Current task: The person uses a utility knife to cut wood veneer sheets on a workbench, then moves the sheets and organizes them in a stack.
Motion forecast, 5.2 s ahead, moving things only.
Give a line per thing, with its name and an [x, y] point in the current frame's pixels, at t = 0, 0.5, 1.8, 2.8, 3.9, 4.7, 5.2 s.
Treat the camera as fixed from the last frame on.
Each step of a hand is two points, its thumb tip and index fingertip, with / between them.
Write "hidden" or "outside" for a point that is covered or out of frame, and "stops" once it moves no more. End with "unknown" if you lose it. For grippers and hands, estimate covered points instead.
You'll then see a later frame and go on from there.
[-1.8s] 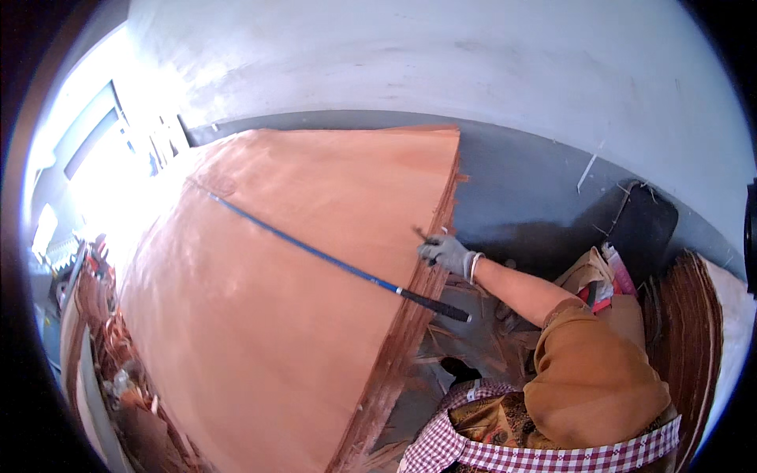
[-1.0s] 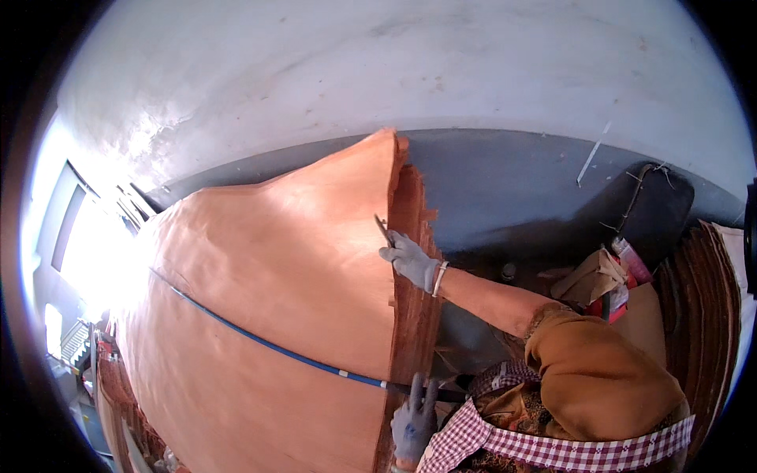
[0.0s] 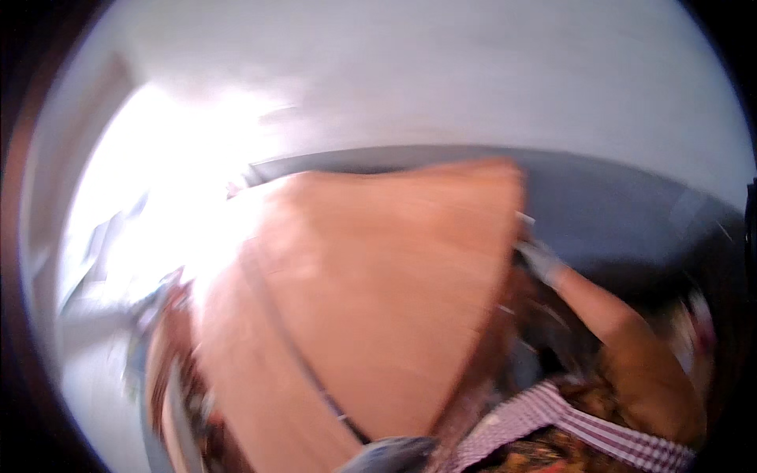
slim black utility knife: [525, 227] [529, 207] [545, 237] [540, 238] [481, 230] [666, 357] [690, 393]
bunch of thin orange wood veneer sheets: [355, 296] [359, 273] [352, 272] [353, 280] [463, 211] stops
left hand: [417, 461]/[431, 443] [459, 380]/[466, 364] [283, 272]/[284, 278] [294, 285]/[294, 287] [453, 374]/[454, 364] [482, 280]/[481, 262] [479, 279]/[477, 266]
right hand: [513, 246]/[507, 242] [529, 254]/[520, 240] [550, 251]/[548, 241] [552, 256]/[552, 247] [481, 283]/[466, 279] [655, 372]/[655, 371] [678, 403]/[686, 405]

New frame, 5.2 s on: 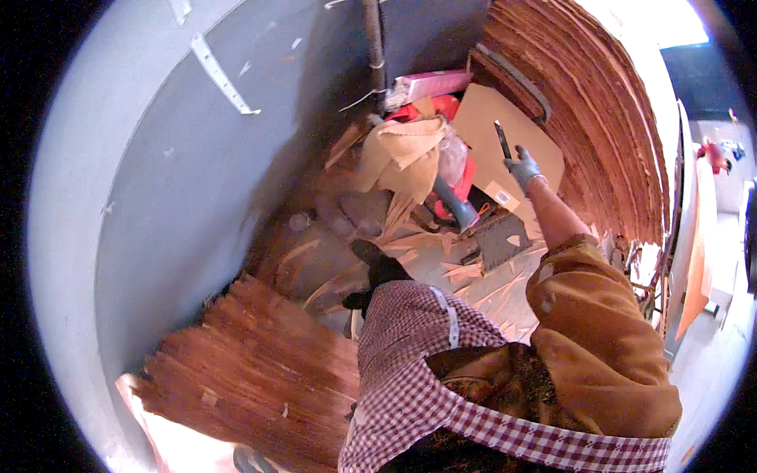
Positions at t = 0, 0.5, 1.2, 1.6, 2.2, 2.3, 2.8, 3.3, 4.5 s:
slim black utility knife: [503, 141] [507, 163] [516, 253] [516, 253] hidden hidden hidden hidden hidden
bunch of thin orange wood veneer sheets: [183, 449] [183, 449] outside outside outside outside outside stops
left hand: [257, 453]/[242, 448] [267, 457]/[250, 453] outside/[242, 470] outside outside outside outside outside outside
right hand: [501, 161]/[510, 148] [461, 181]/[454, 179] [240, 425]/[225, 380] outside/[236, 470] outside outside outside/[210, 470] outside outside

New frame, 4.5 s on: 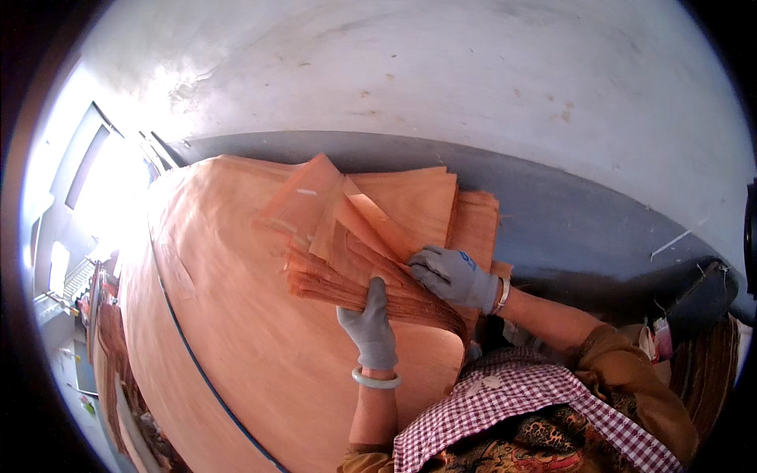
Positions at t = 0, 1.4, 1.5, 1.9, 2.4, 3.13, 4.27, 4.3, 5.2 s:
bunch of thin orange wood veneer sheets: [313, 272] [304, 280] [304, 281] [308, 276] [311, 274] [309, 269] [308, 256] [308, 256] [307, 262]
left hand: [376, 283]/[367, 274] [375, 289]/[364, 282] [374, 289]/[363, 281] [378, 287]/[369, 282] [380, 289]/[366, 285] [379, 290]/[374, 287] [378, 287]/[371, 280] [378, 288]/[370, 281] [375, 288]/[359, 276]
right hand: [416, 277]/[413, 271] [423, 268]/[413, 243] [424, 266]/[409, 238] [427, 272]/[425, 255] [416, 293]/[416, 255] [420, 286]/[392, 261] [411, 280]/[405, 248] [411, 282]/[403, 252] [414, 278]/[392, 254]

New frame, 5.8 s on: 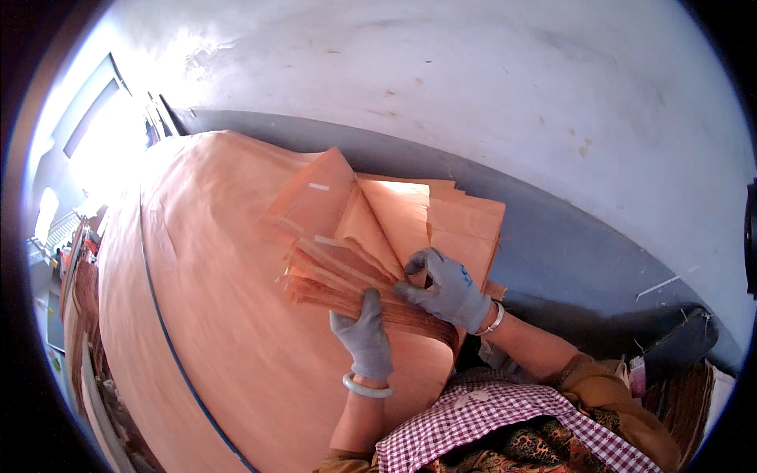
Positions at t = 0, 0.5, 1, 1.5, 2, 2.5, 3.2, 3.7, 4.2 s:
right hand: [402, 287]/[414, 269] [411, 278]/[420, 256] [423, 276]/[419, 264] [424, 285]/[430, 252] [405, 295]/[403, 276] [413, 290]/[402, 271] [394, 298]/[405, 275] [410, 283]/[403, 258] [413, 285]/[415, 272]

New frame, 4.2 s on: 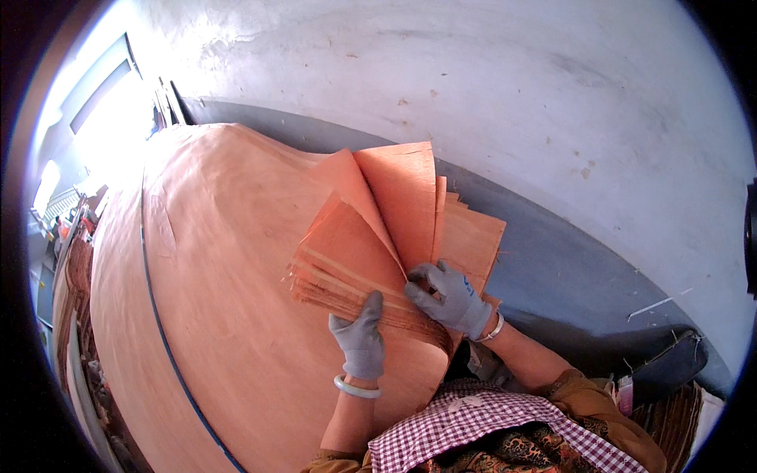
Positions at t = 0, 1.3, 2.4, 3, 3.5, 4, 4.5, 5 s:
right hand: [412, 290]/[415, 278] [418, 294]/[409, 277] [405, 309]/[404, 283] [422, 300]/[407, 286] [409, 305]/[415, 285] [421, 290]/[420, 275] [452, 278]/[452, 254] [407, 307]/[410, 281]

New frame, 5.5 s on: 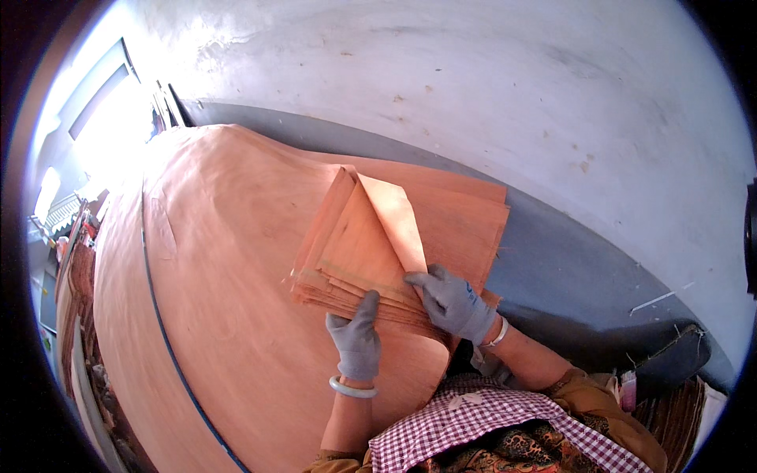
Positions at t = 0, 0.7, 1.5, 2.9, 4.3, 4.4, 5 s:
right hand: [421, 298]/[411, 280] [422, 288]/[416, 271] [412, 302]/[411, 290] [402, 313]/[402, 283] [413, 301]/[416, 286] stops

